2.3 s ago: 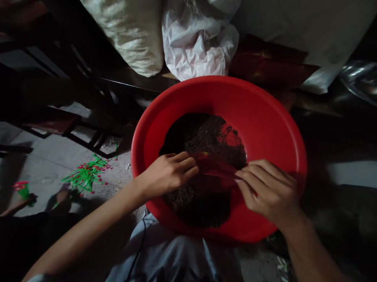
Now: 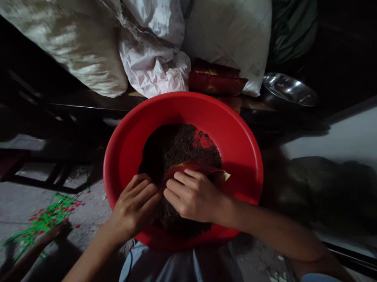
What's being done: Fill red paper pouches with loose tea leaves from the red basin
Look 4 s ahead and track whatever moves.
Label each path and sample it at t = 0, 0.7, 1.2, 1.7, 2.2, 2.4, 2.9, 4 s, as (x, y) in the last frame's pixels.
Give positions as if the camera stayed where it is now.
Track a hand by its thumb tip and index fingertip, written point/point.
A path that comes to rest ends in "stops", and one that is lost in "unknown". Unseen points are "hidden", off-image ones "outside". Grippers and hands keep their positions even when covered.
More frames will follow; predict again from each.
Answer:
red paper pouch with gold label: (180, 174) (185, 176) (182, 184) (183, 179) (181, 178) (175, 177) (173, 173) (180, 184)
left hand: (155, 193)/(162, 200) (150, 195)/(162, 194) (150, 195)/(158, 200) (169, 189)/(175, 186) (166, 191)/(168, 190) (162, 192)/(168, 195) (160, 192)/(168, 192) (171, 204)/(173, 209)
right hand: (169, 189)/(174, 196) (221, 167)/(214, 169) (220, 177)/(211, 180) (200, 180)/(196, 182) (198, 179)/(196, 185) (185, 185)/(182, 187) (174, 185)/(175, 191) (198, 191)/(190, 191)

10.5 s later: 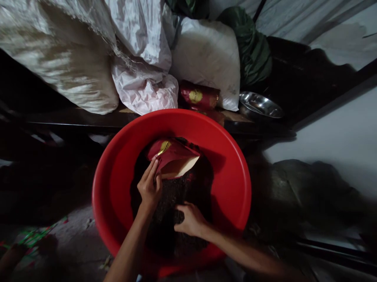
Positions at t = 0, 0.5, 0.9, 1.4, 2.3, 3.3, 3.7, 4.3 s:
red paper pouch with gold label: (174, 158) (175, 153) (176, 158) (174, 158) (170, 155) (165, 159) (165, 160) (172, 172)
left hand: (158, 172)/(159, 160) (158, 171)/(157, 159) (156, 170)/(155, 157) (157, 171)/(157, 158) (163, 174)/(164, 161) (150, 167)/(149, 157) (148, 168)/(149, 158) (148, 181)/(151, 169)
right hand: (176, 231)/(173, 212) (175, 171)/(169, 161) (212, 177)/(212, 177) (182, 210)/(192, 197) (189, 160)/(189, 157) (209, 167)/(209, 160) unknown

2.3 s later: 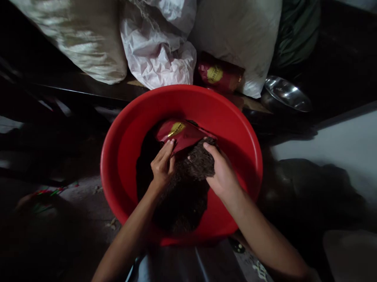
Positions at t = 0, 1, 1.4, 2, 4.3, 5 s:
red paper pouch with gold label: (183, 136) (176, 140) (176, 141) (183, 154) (188, 155) (191, 158)
left hand: (172, 155)/(175, 141) (159, 146)/(159, 135) (157, 146)/(159, 136) (158, 160)/(161, 149) (167, 157)/(175, 143) (179, 149)/(176, 142)
right hand: (205, 144)/(204, 140) (219, 154)/(219, 146) unknown

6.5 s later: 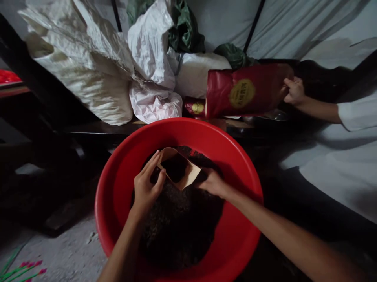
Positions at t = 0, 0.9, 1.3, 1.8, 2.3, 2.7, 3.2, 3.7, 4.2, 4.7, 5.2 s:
red paper pouch with gold label: (178, 168) (174, 145) (173, 146) (174, 156) (169, 152) (170, 144) (175, 142) (170, 145) (171, 148) (181, 146) (180, 147)
left hand: (164, 168)/(162, 153) (164, 144)/(158, 132) (165, 146)/(157, 135) (168, 160)/(154, 140) (161, 151)/(163, 144) (162, 134)/(164, 132) (169, 143)/(172, 130) (215, 215)/(220, 196) (202, 198)/(207, 187) (180, 149)/(187, 139) (180, 139)/(186, 137)
right hand: (194, 185)/(192, 171) (193, 137)/(186, 138) (177, 195)/(180, 181) (178, 219)/(168, 203) (171, 161)/(167, 149) (180, 142)/(174, 143) (188, 145)/(184, 142) (183, 143)/(182, 141) (185, 146)/(185, 146) (190, 149)/(186, 148) (191, 145)/(185, 143)

